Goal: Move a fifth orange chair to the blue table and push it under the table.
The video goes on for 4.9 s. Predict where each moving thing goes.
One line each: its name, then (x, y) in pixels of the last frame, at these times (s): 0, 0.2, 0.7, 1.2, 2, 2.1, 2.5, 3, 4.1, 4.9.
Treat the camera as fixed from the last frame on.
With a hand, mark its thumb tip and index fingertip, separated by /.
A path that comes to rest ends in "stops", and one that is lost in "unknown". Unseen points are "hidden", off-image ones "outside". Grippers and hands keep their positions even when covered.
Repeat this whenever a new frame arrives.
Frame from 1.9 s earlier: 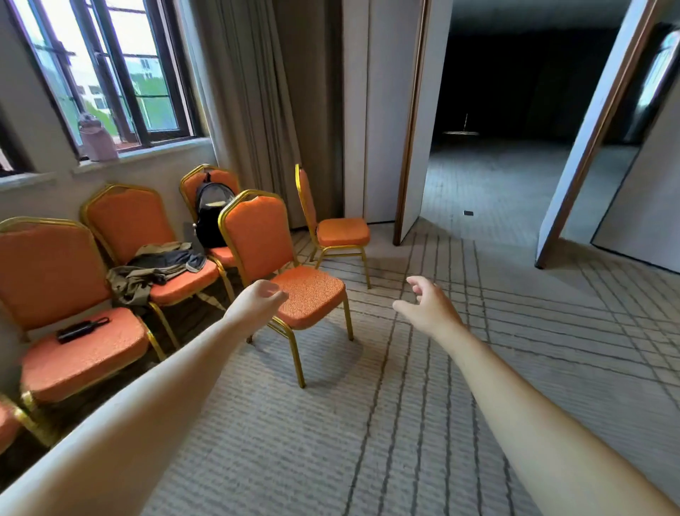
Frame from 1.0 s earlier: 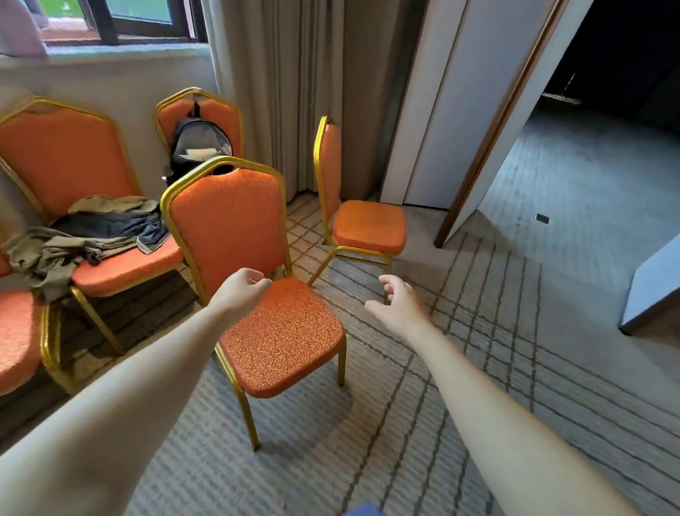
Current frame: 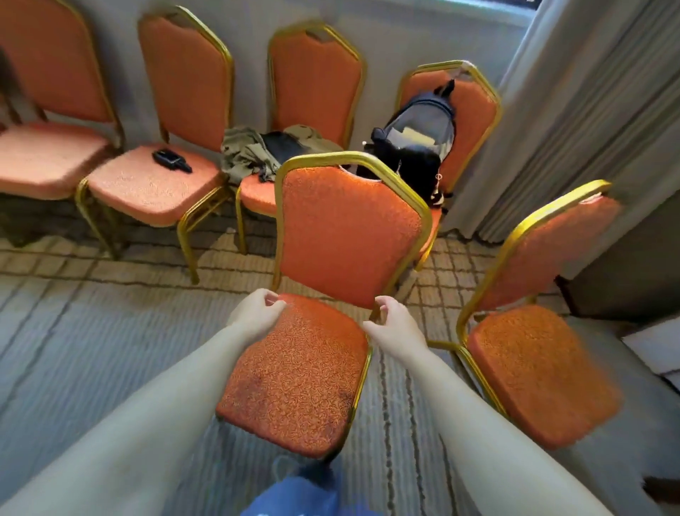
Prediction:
orange chair with gold frame: (313, 335) (313, 335) (313, 335) (313, 335) (313, 335) (313, 335) (306, 340) (304, 344) (288, 323) (286, 283)
left hand: (286, 298)/(279, 297) (281, 294)/(275, 293) (245, 321)/(237, 327) (246, 349)/(238, 362) (244, 388)/(239, 402) (247, 389)/(238, 410) (238, 391)/(232, 423) (241, 401)/(242, 418) (218, 401)/(230, 426) (179, 371)/(185, 431)
right hand: (364, 319)/(376, 295) (354, 303)/(361, 281) (317, 281)/(310, 264) (312, 270)/(304, 263) (298, 295)/(294, 285) (297, 299)/(293, 288) (290, 308)/(292, 294) (293, 310)/(297, 305) (271, 283)/(281, 287) (254, 231)/(263, 243)

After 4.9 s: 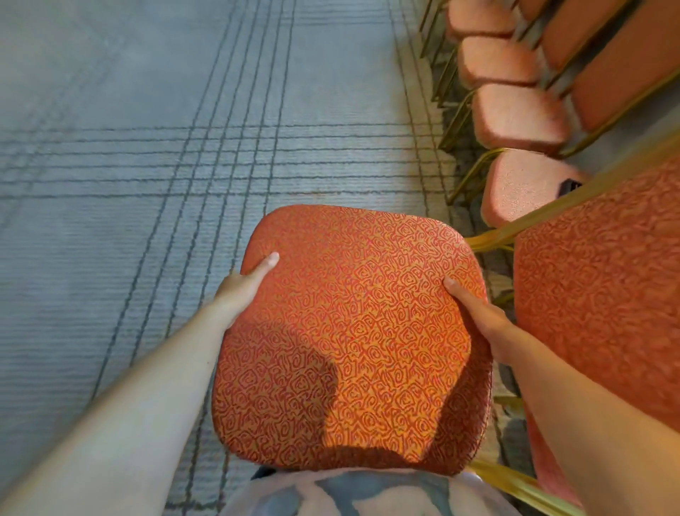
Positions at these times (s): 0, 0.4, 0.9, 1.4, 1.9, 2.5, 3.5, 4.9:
orange chair with gold frame: (398, 335) (393, 323) (355, 273) (299, 188) (288, 118) (268, 59) outside outside
left hand: (278, 250)/(260, 276) (259, 247)/(245, 274) (231, 201)/(228, 234) (184, 114)/(185, 146) (188, 55)/(191, 90) (180, 8)/(182, 41) outside outside
right hand: (442, 282)/(449, 302) (440, 270)/(439, 289) (388, 221)/(397, 245) (326, 135)/(342, 166) (306, 67)/(321, 102) (282, 15)/(298, 52) outside outside

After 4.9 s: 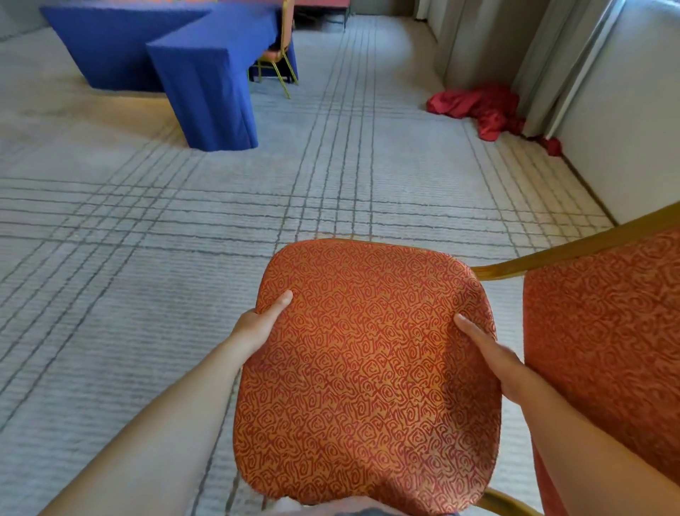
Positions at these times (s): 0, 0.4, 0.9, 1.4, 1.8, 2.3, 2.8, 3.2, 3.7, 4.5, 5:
orange chair with gold frame: (412, 367) (396, 233) (365, 180) (344, 116) (345, 85) (337, 71) (326, 36) (327, 25) (318, 23) (309, 17) (312, 30)
left hand: (290, 290)/(280, 313) (305, 179)/(293, 209) (298, 137)/(288, 162) (291, 71)/(286, 93) (300, 47)/(294, 72) (298, 41)/(293, 59) (290, 8)/(286, 27) (293, 6)/(290, 21) (287, 6)/(284, 20) outside/(279, 12) (287, 15)/(283, 26)
right hand: (457, 316)/(451, 331) (422, 183)/(422, 211) (385, 140)/(389, 168) (360, 79)/(368, 109) (358, 56)/(363, 82) (348, 45)/(353, 71) (336, 12)/(341, 35) (334, 2)/(340, 25) (324, 3)/(329, 25) (315, 4)/(320, 16) (316, 14)/(321, 28)

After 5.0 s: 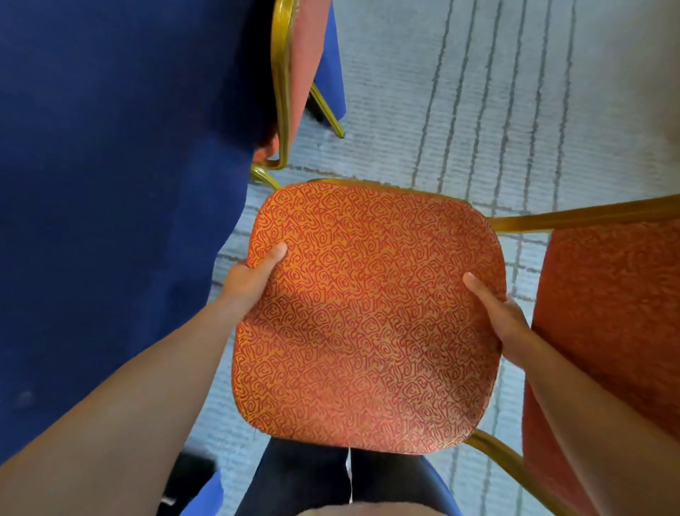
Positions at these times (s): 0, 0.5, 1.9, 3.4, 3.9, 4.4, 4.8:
orange chair with gold frame: (412, 317) (386, 294) (387, 275) (406, 273) stops
left hand: (281, 240)/(270, 259) (295, 233)/(291, 247) (315, 243)/(299, 241) (455, 273)/(443, 306) (636, 243)/(600, 297) (556, 253)/(499, 260) (487, 237)/(462, 251)
right hand: (465, 274)/(466, 285) (420, 259)/(430, 270) (406, 267)/(426, 262) (646, 314)/outside outside (674, 197)/(635, 130) (571, 176)/(529, 135)

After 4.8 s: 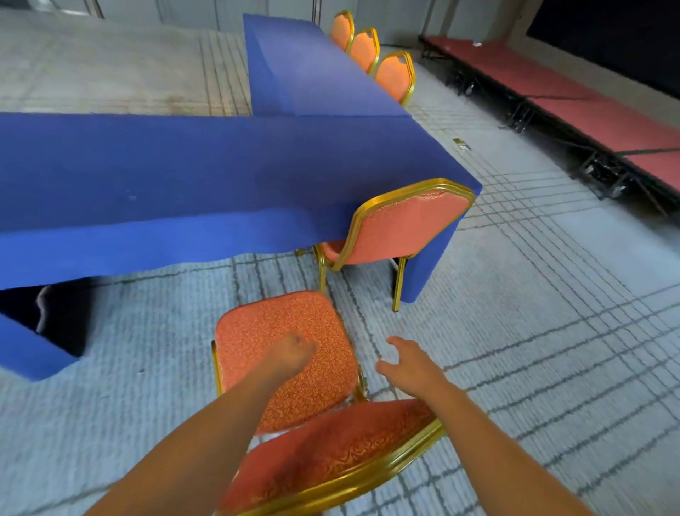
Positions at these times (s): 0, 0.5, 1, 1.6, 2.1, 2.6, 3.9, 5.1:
orange chair with gold frame: (303, 388) (303, 388) (303, 388) (298, 388) (294, 386) (281, 374) (274, 264) (250, 252)
left hand: (314, 344)/(303, 345) (280, 374)/(258, 382) (264, 426)/(248, 434) (260, 435)/(226, 458) (247, 427)/(226, 472) (223, 412)/(193, 455) (228, 249)/(209, 275) (218, 213)/(209, 223)
right hand: (372, 360)/(387, 333) (368, 365)/(372, 354) (375, 394)/(382, 389) (360, 392)/(380, 401) (356, 389)/(373, 404) (342, 378)/(359, 402) (313, 243)/(320, 258) (281, 214)/(288, 220)

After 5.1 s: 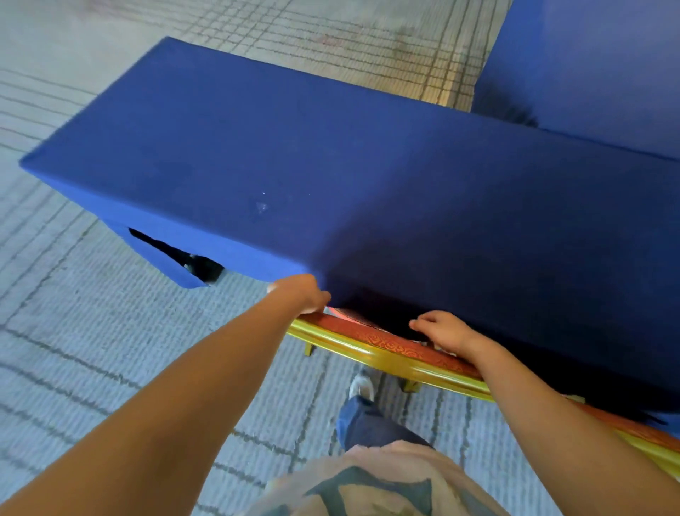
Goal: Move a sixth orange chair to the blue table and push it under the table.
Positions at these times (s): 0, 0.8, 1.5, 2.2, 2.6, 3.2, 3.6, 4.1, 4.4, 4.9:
left hand: (325, 293)/(311, 296) outside outside outside outside outside outside outside outside outside
right hand: (410, 325)/(415, 338) (35, 344)/(58, 286) outside outside outside outside outside outside outside outside

